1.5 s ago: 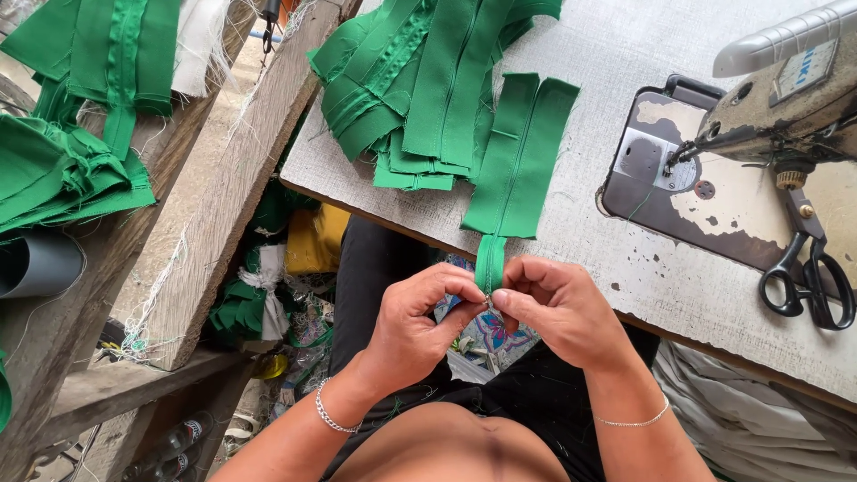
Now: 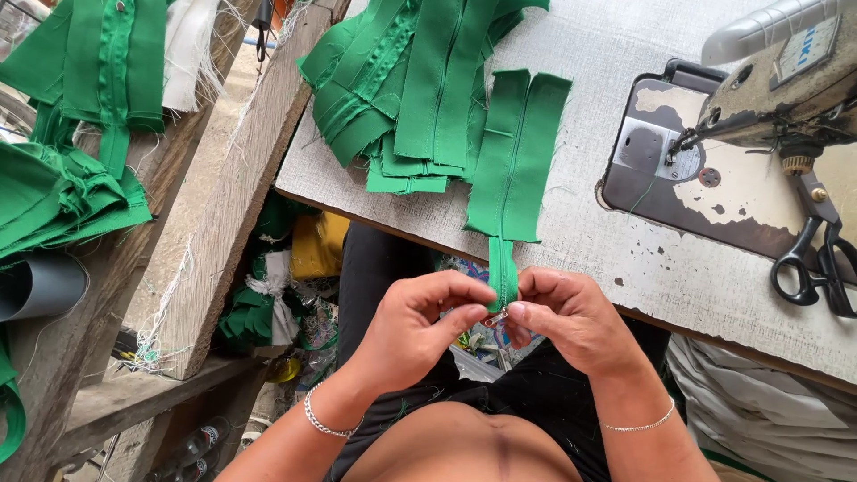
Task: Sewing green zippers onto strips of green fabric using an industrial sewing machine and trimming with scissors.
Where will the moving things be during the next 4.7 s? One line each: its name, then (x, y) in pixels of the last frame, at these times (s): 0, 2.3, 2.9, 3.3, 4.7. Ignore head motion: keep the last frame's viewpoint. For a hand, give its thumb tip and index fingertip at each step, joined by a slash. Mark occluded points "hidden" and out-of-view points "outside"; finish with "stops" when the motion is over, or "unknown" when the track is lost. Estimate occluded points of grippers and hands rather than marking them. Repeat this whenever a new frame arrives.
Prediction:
green fabric zipper strip: (514, 166) hidden (521, 157) (534, 160) (540, 155)
small metal zipper slider: (499, 316) hidden hidden (562, 269) (583, 272)

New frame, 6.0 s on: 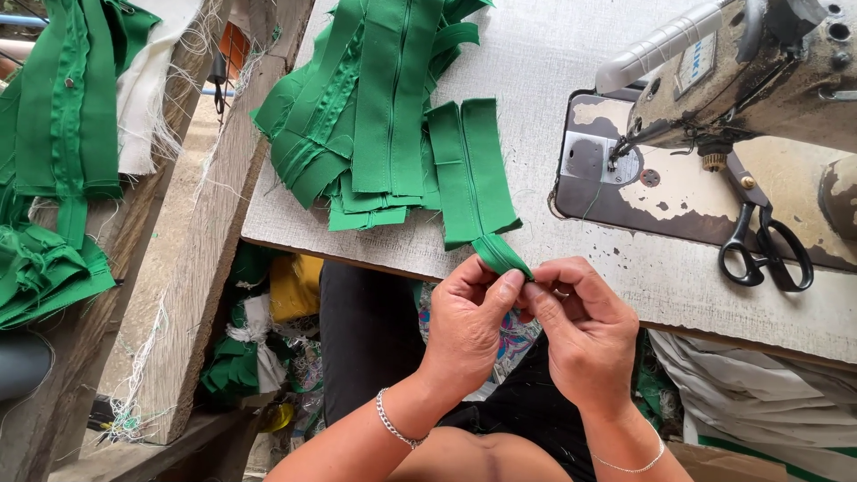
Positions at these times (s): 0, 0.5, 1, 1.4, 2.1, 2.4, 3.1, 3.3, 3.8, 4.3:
green fabric zipper strip: (473, 181) (471, 180) (473, 183) (471, 187) (467, 189) (466, 190) (462, 191) (461, 190) (457, 198) (457, 199)
small metal zipper slider: hidden hidden (538, 293) (538, 295) hidden hidden hidden (492, 321) (502, 327) (501, 324)
left hand: (519, 276)/(523, 277) (521, 286)/(521, 295) (528, 288)/(532, 296) (529, 292)/(534, 295) (514, 298)/(521, 299) (496, 298)/(475, 313) (496, 305)/(473, 323) (496, 308)/(477, 325) (494, 325)/(492, 342) (490, 322)/(483, 343)
right hand: (529, 288)/(533, 284) (528, 299)/(547, 284) (548, 304)/(548, 289) (546, 302)/(550, 284) (528, 300)/(531, 291) (509, 327)/(511, 282) (504, 316)/(498, 310) (500, 320)/(504, 320) (512, 327)/(508, 324) (512, 326)/(511, 326)

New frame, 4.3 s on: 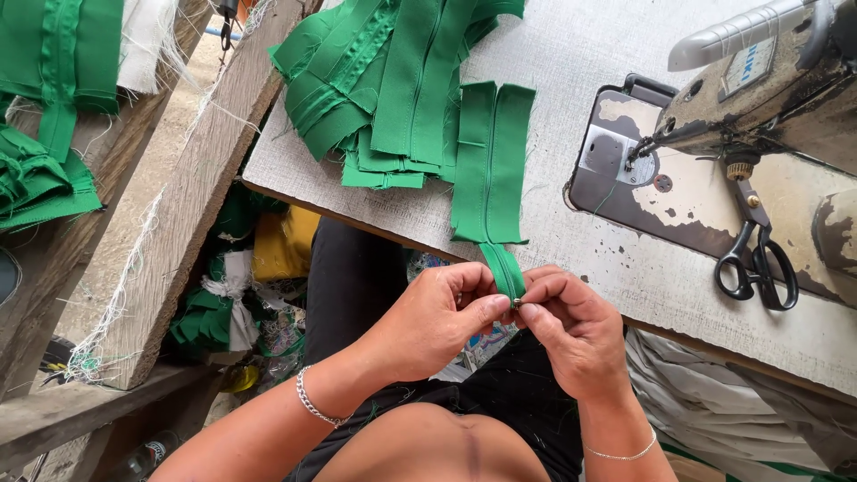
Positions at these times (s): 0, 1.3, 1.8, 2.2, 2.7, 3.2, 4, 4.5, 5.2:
green fabric zipper strip: (490, 171) (497, 173) (500, 177) (508, 176) (517, 179) (526, 173) (547, 139) (555, 147) (694, 198)
small metal zipper slider: (516, 304) (529, 293) (530, 290) (536, 306) (528, 306) hidden hidden hidden (555, 235)
left hand: (507, 300)/(497, 320) (527, 295)/(513, 310) (534, 289)/(527, 306) (543, 303)/(540, 306) (541, 300)/(536, 309) (591, 285)/(572, 300) (694, 179)/(689, 182) (699, 189)/(694, 194) (640, 338)/(620, 343)
right hand: (526, 308)/(524, 308) (544, 299)/(546, 298) (549, 293)/(549, 288) (557, 306)/(579, 293) (549, 309)/(553, 286) (586, 284)/(585, 277) (695, 179)/(697, 183) (705, 189)/(747, 189) (666, 310)/(657, 279)

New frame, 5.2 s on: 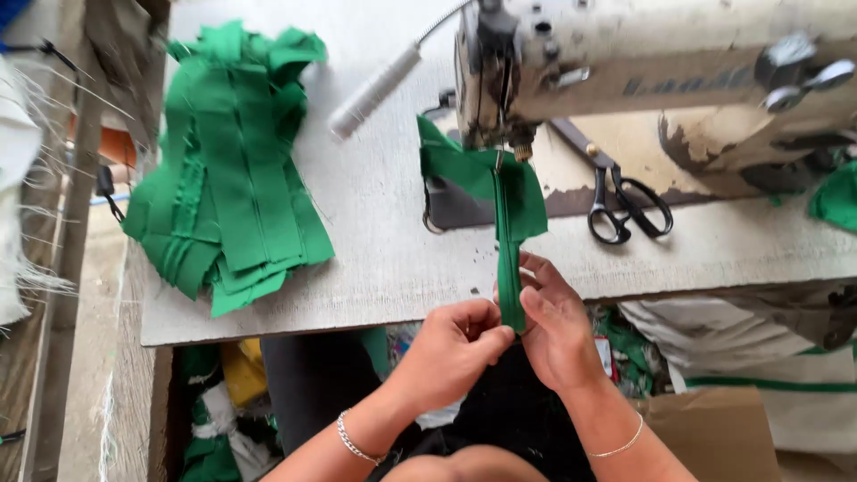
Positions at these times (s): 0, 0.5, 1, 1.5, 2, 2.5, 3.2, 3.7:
green fabric zipper strip: (493, 185) (473, 199) (456, 248) (436, 258) (399, 270) (389, 270) (409, 271) (374, 192)
left hand: (506, 328)/(484, 343) (478, 251)/(478, 208) (447, 323)/(433, 267) (414, 336)/(406, 282) (383, 349)/(364, 289) (499, 356)/(496, 285) (488, 354)/(491, 274) (451, 298)/(446, 253)
right hand: (517, 292)/(509, 263) (565, 269)/(549, 262) (583, 235)/(581, 235) (475, 337)/(484, 264) (517, 341)/(536, 270) (522, 343)/(559, 259) (544, 338)/(573, 262) (460, 347)/(469, 293)

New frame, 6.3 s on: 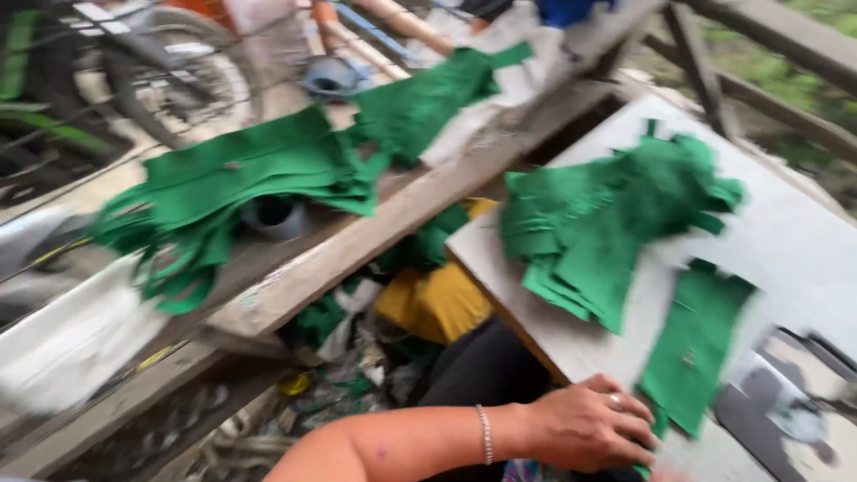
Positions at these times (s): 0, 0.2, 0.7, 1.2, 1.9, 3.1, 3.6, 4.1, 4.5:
green fabric zipper strip: (694, 348) (675, 355) (649, 359) (641, 364) (586, 466) (274, 161) stops
green fabric zipper strip: (609, 234) (609, 234) (609, 234) (609, 234) (609, 234) (609, 234) (609, 234) (609, 234) (731, 306)
left hand: (635, 455)/(647, 459) (599, 442)/(621, 450) (595, 438)/(606, 443) (602, 453)/(607, 459) outside (114, 214)/(96, 176) (554, 246)/(560, 238) (648, 211)/(618, 187) (696, 308)/(675, 294)
right hand: (691, 472)/(700, 444) (619, 464)/(650, 411) (583, 457)/(636, 403) (600, 451)/(625, 401) (654, 462)/(652, 442) (376, 319)/(370, 266) unknown

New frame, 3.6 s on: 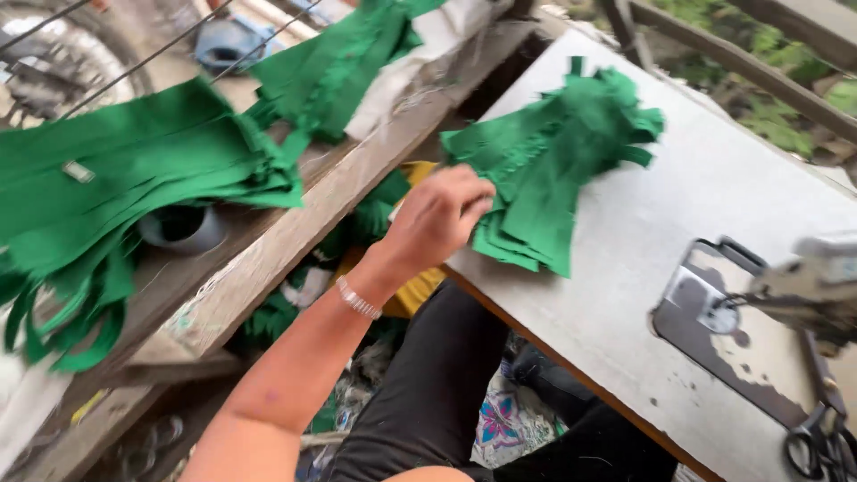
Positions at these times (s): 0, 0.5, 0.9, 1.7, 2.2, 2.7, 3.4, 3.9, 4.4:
green fabric zipper strip: (552, 181) (552, 181) (660, 233) (672, 479) outside (646, 385) (671, 403) (694, 427) (689, 426)
left hand: (489, 203)/(494, 193) (573, 150)/(543, 131) (627, 240)/(608, 231) outside (655, 474)/(664, 423) (703, 344)/(714, 345) (725, 351)/(731, 351) (747, 390)/(767, 399) (711, 386)/(702, 378)

